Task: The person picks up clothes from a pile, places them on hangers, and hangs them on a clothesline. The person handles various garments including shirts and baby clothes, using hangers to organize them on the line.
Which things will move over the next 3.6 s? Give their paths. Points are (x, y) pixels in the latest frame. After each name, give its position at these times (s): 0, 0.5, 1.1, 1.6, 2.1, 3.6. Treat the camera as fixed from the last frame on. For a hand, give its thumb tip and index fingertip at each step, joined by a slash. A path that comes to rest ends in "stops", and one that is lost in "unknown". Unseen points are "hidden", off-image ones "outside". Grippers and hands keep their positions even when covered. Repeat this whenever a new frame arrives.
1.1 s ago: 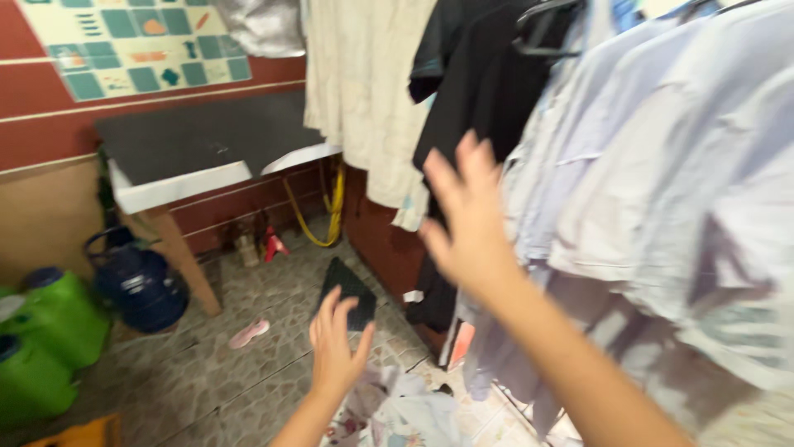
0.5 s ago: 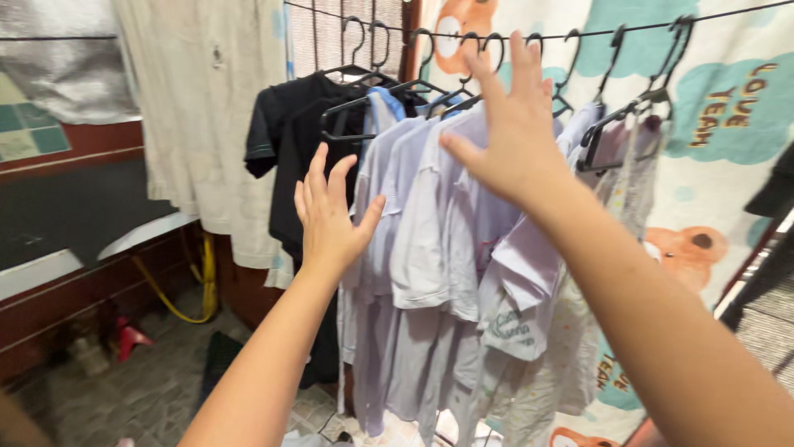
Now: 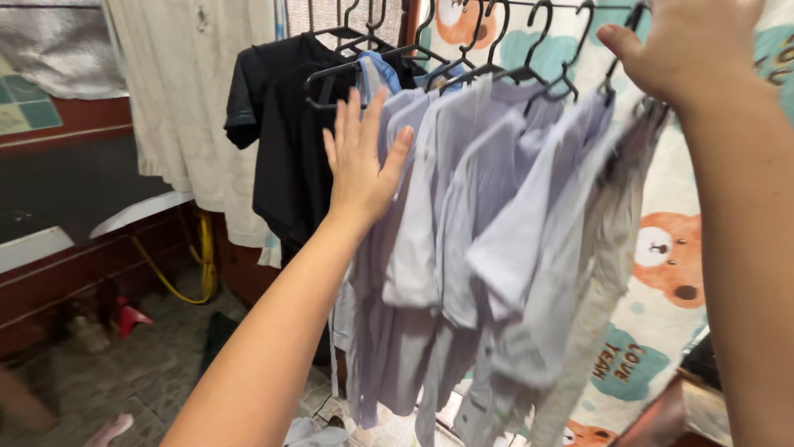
bunch of pale lavender and white clothes on black hangers: (496, 248) (458, 203) (456, 203) (457, 238) (476, 224) outside
left hand: (408, 136)/(381, 90) (402, 40)/(386, 30) (409, 73)/(381, 110) (423, 87)/(399, 111) (511, 53)/(521, 23) unknown
right hand: (605, 34)/(641, 1) (545, 127)/(569, 138) (544, 102)/(554, 118) (609, 200)/(606, 143) (585, 165)/(579, 148) unknown

